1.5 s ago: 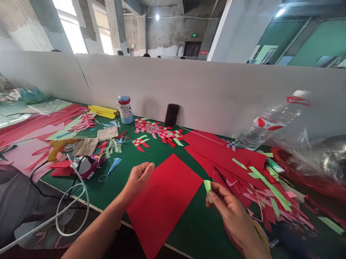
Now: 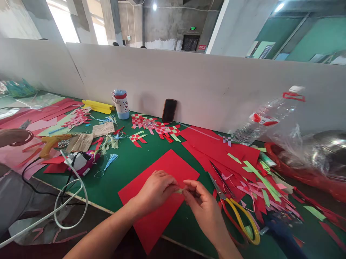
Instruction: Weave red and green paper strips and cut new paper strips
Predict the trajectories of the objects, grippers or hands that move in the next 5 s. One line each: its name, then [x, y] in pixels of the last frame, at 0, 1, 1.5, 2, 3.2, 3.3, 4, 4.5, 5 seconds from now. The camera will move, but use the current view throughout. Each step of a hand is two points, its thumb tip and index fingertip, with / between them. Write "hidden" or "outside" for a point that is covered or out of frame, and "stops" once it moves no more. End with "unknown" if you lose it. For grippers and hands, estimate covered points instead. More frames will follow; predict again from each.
small light green paper strip: [180, 191] [225, 176] stops
rectangular red paper sheet: [158, 198] [166, 195] [171, 191] [176, 189] [178, 186] [177, 185] [174, 184] [172, 182] [165, 182]
left hand: [178, 185]/[177, 190] [128, 217]/[149, 200] [135, 210]/[151, 206] [150, 213]/[154, 211] [154, 205]/[150, 209] [154, 206]/[154, 209] [145, 180]/[149, 184] [147, 198]/[156, 201] [134, 198]/[140, 202]
right hand: [183, 190]/[181, 185] [198, 202]/[193, 185] [200, 237]/[176, 217] [191, 236]/[185, 228] [190, 222]/[194, 225] [194, 223]/[195, 227] unknown

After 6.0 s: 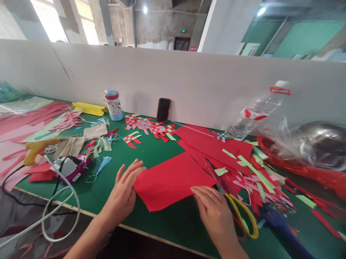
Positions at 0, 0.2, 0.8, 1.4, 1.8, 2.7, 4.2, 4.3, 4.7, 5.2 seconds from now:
rectangular red paper sheet: [172, 180] [177, 181] [176, 195] [173, 196] [166, 205] stops
pleated yellow paper: [89, 109] [89, 109] [89, 109] [89, 109] [89, 109] [89, 109] [90, 102] [89, 101] [120, 108] [194, 125]
left hand: [128, 190]/[145, 173] [133, 193]/[153, 174] [138, 197]/[149, 197] [136, 201]/[149, 200] [135, 197]/[150, 190] [134, 179]/[138, 157] [107, 102]/[104, 101] [107, 102]/[104, 101] unknown
right hand: [196, 195]/[190, 189] [201, 197]/[195, 194] [215, 200]/[213, 197] [200, 165]/[199, 159] unknown

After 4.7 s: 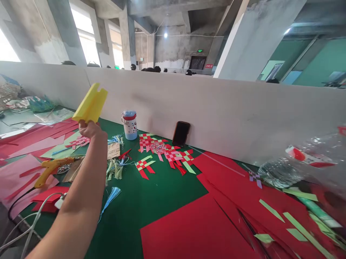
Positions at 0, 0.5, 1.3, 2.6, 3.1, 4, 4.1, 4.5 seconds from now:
pleated yellow paper: [135, 135] [245, 195] outside outside [253, 236] [224, 221] [231, 231] [241, 232]

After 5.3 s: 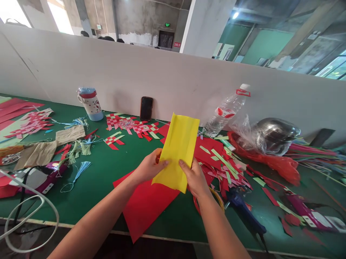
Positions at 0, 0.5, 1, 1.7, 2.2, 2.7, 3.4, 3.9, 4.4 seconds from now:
pleated yellow paper: [177, 152] [180, 150] [180, 148] [173, 149] [183, 149] [195, 174] [198, 198] [182, 197] [167, 188]
left hand: [171, 161]/[169, 156] [171, 166]/[171, 152] [168, 163]/[162, 149] [156, 155]/[151, 149] [148, 144]/[150, 146] [150, 173]/[153, 168] [150, 243]/[162, 218] [140, 258]/[149, 227] [129, 238]/[132, 216]
right hand: [180, 160]/[181, 152] [177, 157]/[174, 152] [185, 152]/[176, 154] [195, 159]/[195, 160] [213, 161]/[215, 161] [233, 180]/[234, 177] [233, 183]/[234, 178] [214, 175]/[214, 170] [200, 165]/[200, 161]

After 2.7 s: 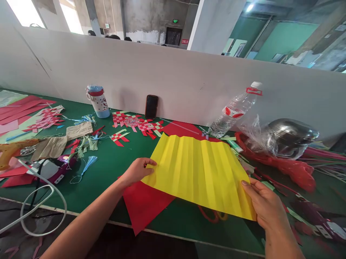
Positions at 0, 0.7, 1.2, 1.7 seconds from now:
pleated yellow paper: [199, 173] [201, 198] [185, 195] [170, 186]
left hand: [153, 171]/[157, 166] [151, 237]/[164, 215] [142, 251]/[151, 222] [131, 230]/[135, 210]
right hand: [239, 182]/[240, 179] [239, 185]/[240, 180] [219, 176]/[219, 171] [204, 165]/[205, 161]

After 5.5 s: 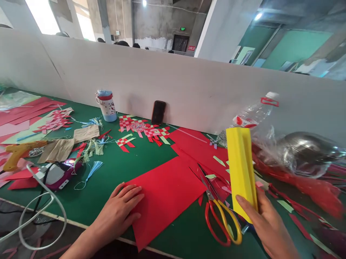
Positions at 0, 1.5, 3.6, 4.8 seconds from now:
rectangular red paper sheet: [164, 196] [145, 182] [153, 178] [147, 193]
pleated yellow paper: [241, 171] [161, 151] [128, 106] [128, 106]
left hand: [137, 210]/[146, 196] [174, 180]/[169, 171] [147, 122]/[139, 112] [121, 239]/[128, 211]
right hand: [237, 194]/[240, 184] [160, 190]/[165, 167] [169, 179]/[165, 174] [189, 224]/[183, 208]

